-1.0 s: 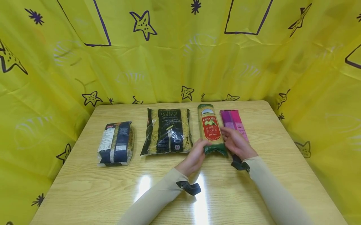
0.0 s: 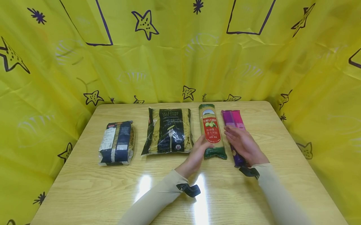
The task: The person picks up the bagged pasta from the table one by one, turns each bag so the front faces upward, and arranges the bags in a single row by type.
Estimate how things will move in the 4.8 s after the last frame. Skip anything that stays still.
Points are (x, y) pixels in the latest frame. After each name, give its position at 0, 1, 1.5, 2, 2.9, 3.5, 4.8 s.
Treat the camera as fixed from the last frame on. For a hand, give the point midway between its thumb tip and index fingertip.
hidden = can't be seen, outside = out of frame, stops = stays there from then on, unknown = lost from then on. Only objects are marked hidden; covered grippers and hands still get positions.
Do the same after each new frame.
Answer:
pink and purple spaghetti bag: (236, 131) (236, 131) (236, 131) (240, 138) (241, 138) (240, 139) (246, 140)
left hand: (213, 139) (233, 151) (244, 155) (241, 153) (242, 152) (238, 151) (244, 153)
right hand: (230, 125) (257, 136) (253, 138) (256, 139) (256, 144) (259, 144) unknown

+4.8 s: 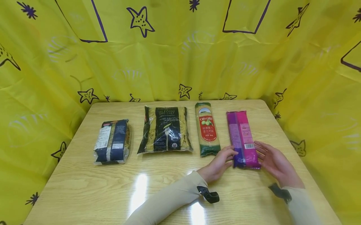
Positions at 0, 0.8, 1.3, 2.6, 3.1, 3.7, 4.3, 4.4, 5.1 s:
pink and purple spaghetti bag: (242, 138) (242, 137) (235, 135) (229, 135) (229, 134) (229, 135) (233, 136) stops

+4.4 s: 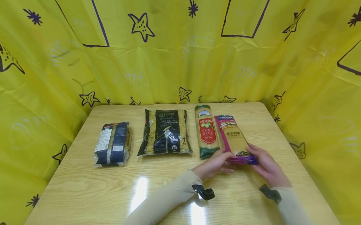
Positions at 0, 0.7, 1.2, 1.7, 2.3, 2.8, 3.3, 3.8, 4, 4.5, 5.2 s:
pink and purple spaghetti bag: (234, 139) (234, 138) (233, 134) (232, 130) stops
left hand: (238, 155) (239, 151) (240, 144) (237, 138) (236, 138) (222, 137) (185, 125) (138, 120) (117, 123) (90, 135) (97, 142)
right hand: (251, 146) (252, 144) (250, 139) (248, 135) (249, 133) (247, 123) (213, 111) (171, 116) (159, 120) (144, 130) (130, 137)

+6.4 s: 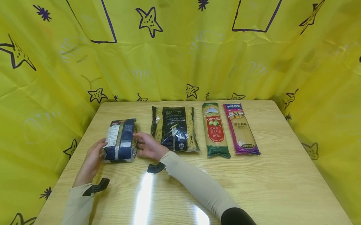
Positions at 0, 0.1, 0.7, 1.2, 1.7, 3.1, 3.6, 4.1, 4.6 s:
blue Agnesi pasta bag: (121, 141) (121, 141) (120, 140) (121, 141) (122, 141) (128, 137) (126, 139) (121, 139) (120, 139)
left hand: (107, 140) (107, 140) (107, 140) (111, 140) (112, 140) (121, 141) (121, 142) (112, 136) (113, 136)
right hand: (137, 135) (138, 135) (139, 135) (139, 134) (139, 133) (142, 128) (134, 127) (130, 130) (131, 134)

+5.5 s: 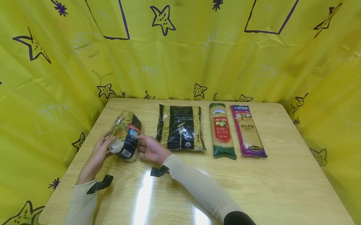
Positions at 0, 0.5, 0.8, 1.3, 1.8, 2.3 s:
blue Agnesi pasta bag: (125, 136) (121, 137) (120, 138) (120, 141) (128, 135) hidden
left hand: (114, 133) (110, 136) (110, 140) (111, 141) (121, 135) unknown

